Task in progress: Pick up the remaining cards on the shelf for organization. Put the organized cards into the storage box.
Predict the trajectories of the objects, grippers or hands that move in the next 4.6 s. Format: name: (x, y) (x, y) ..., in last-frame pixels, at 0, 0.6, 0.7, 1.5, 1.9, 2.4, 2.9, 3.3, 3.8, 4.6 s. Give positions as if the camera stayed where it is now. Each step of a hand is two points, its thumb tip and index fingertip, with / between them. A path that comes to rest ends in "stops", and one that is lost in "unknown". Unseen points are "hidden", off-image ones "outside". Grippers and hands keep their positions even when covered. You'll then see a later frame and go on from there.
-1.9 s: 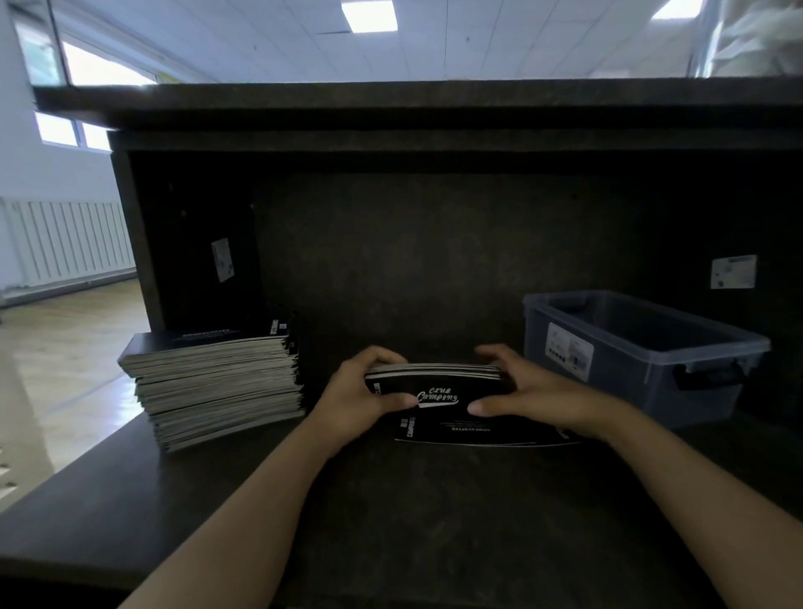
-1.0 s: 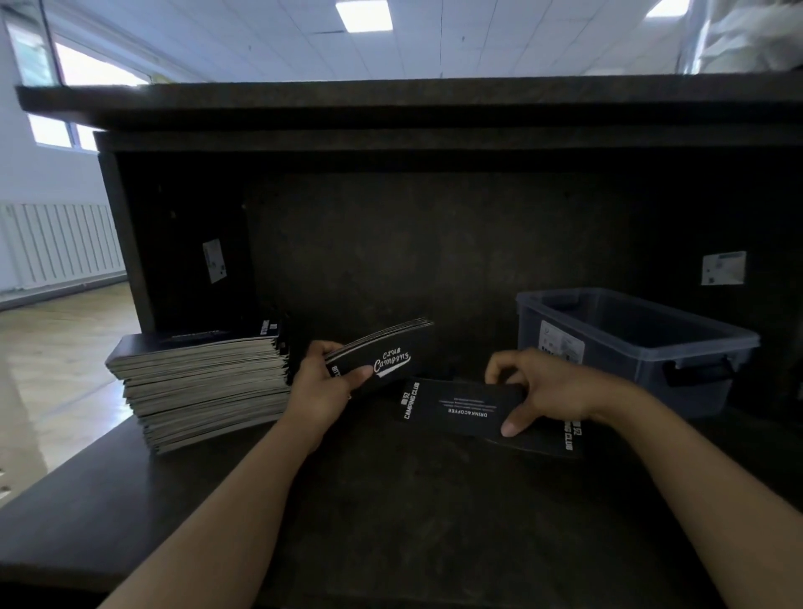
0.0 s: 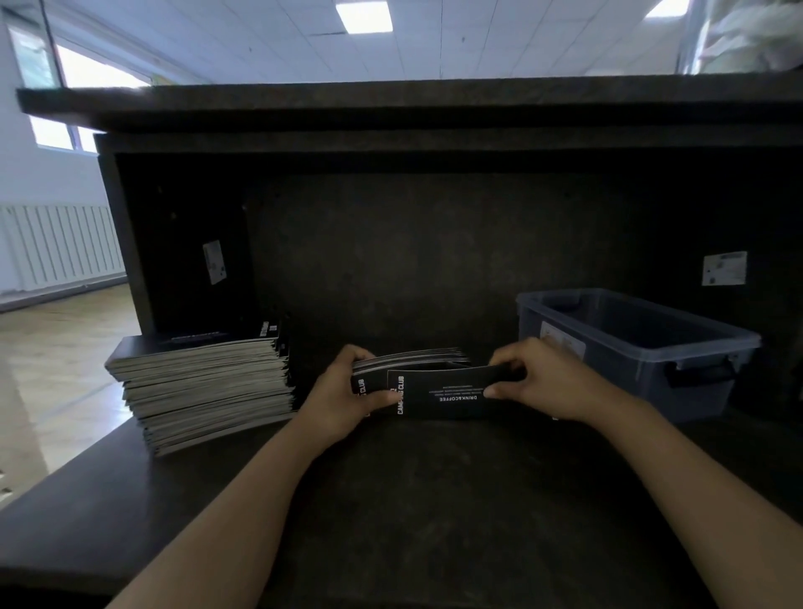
thin stack of black cards: (408, 370) (407, 370) (409, 370) (415, 373) (412, 378) (411, 390) (423, 384) (425, 388) (357, 297) (202, 324)
black printed card: (457, 392) (456, 389) (457, 389) (462, 394) (463, 395) (448, 372) hidden hidden hidden hidden
thick stack of black cards: (198, 363) (198, 363) (198, 363) (198, 363) (198, 363) (198, 363) (198, 363) (198, 363) (198, 363) (243, 359)
left hand: (398, 397)/(381, 365) (396, 395)/(381, 363) (396, 395)/(380, 363) (395, 374)/(386, 366) (389, 368)/(385, 364) (388, 366)/(383, 368) (411, 400)/(398, 369) (413, 392)/(390, 357) (330, 277)/(281, 277) (189, 318)/(190, 350)
right hand: (482, 393)/(476, 382) (512, 368)/(488, 361) (510, 368)/(488, 363) (498, 398)/(491, 392) (494, 393)/(493, 398) (480, 384)/(448, 347) (440, 389)/(446, 321) (438, 370)/(440, 352) (393, 292)/(398, 266) (212, 321)/(242, 357)

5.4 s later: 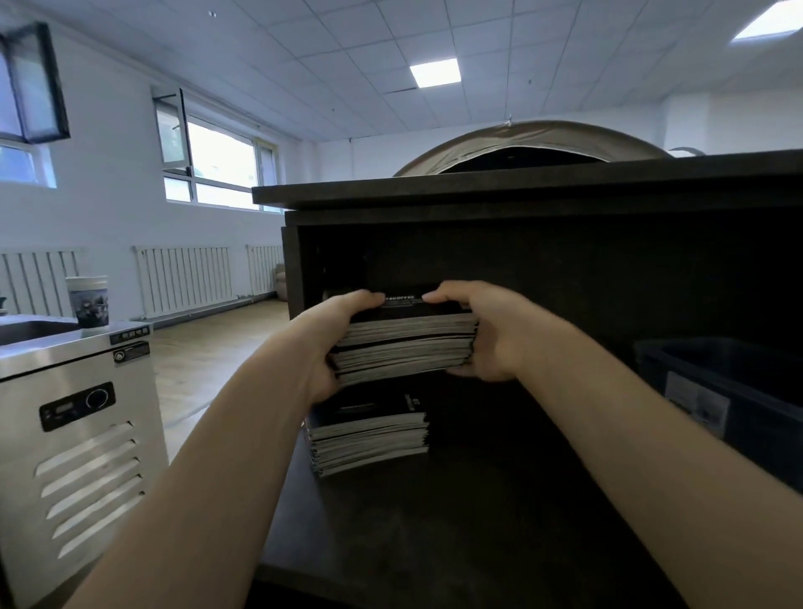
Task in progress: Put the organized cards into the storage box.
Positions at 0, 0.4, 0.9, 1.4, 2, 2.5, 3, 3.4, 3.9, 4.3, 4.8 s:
thick stack of black cards: (401, 338) (558, 460) (554, 472) (604, 371) (565, 321) (649, 336) (672, 427) (668, 424) (683, 430) (699, 431) (697, 431)
clear plastic storage box: (728, 408) (728, 408) (728, 408) (728, 408) (720, 439) (755, 474) stops
left hand: (392, 299)/(391, 321) (576, 509)/(498, 403) (577, 527)/(532, 426) (662, 405)/(601, 358) (620, 329)/(553, 326) (707, 328)/(648, 335) (758, 425)/(692, 422) (693, 404)/(665, 414) (667, 381)/(636, 406) (696, 362)/(668, 408) (658, 434)/(640, 412)
right hand: (421, 304)/(428, 316) (615, 512)/(606, 416) (629, 525)/(609, 425) (722, 361)/(707, 315) outside/(789, 452) outside/(800, 304) (770, 475)/(731, 433) (743, 462)/(714, 377) (765, 459)/(734, 418) (739, 447)/(721, 397) (742, 451)/(723, 402)

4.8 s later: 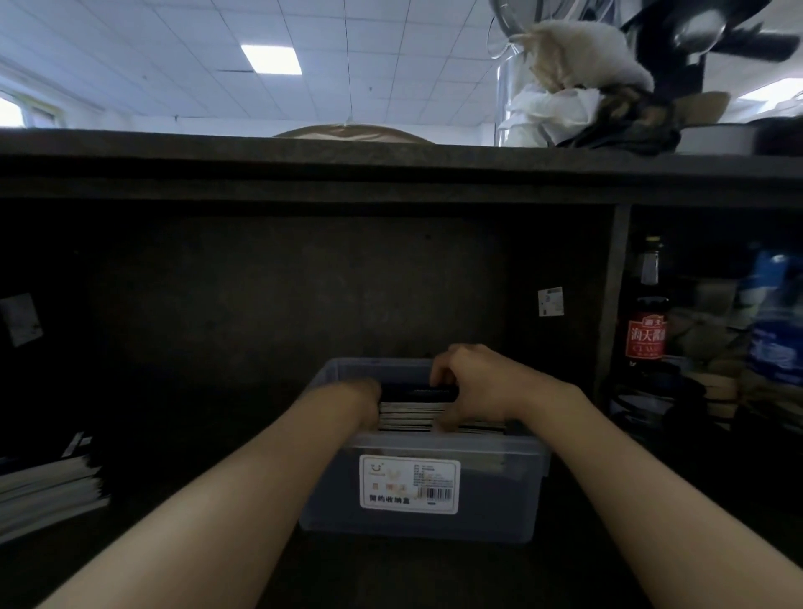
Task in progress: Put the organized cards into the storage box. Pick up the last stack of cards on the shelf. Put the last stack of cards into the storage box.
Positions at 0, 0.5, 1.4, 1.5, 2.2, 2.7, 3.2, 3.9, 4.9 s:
thick stack of black cards: (429, 411) (429, 410) (471, 401) stops
thick stack of black cards: (45, 487) (45, 487) (45, 487) (45, 487) (16, 498) (15, 516) (21, 529) outside (412, 422)
left hand: (375, 425)/(373, 403) (373, 430)/(376, 412) (120, 419)/(161, 379) (42, 463)/(84, 375) outside outside outside outside (405, 401)/(378, 408)
right hand: (432, 428)/(426, 384) (438, 427)/(432, 383) (181, 392)/(191, 373) (100, 444)/(113, 394) (70, 513)/(57, 446) (5, 506)/(52, 475) (4, 547)/(89, 481) outside/(36, 495) (459, 379)/(458, 392)

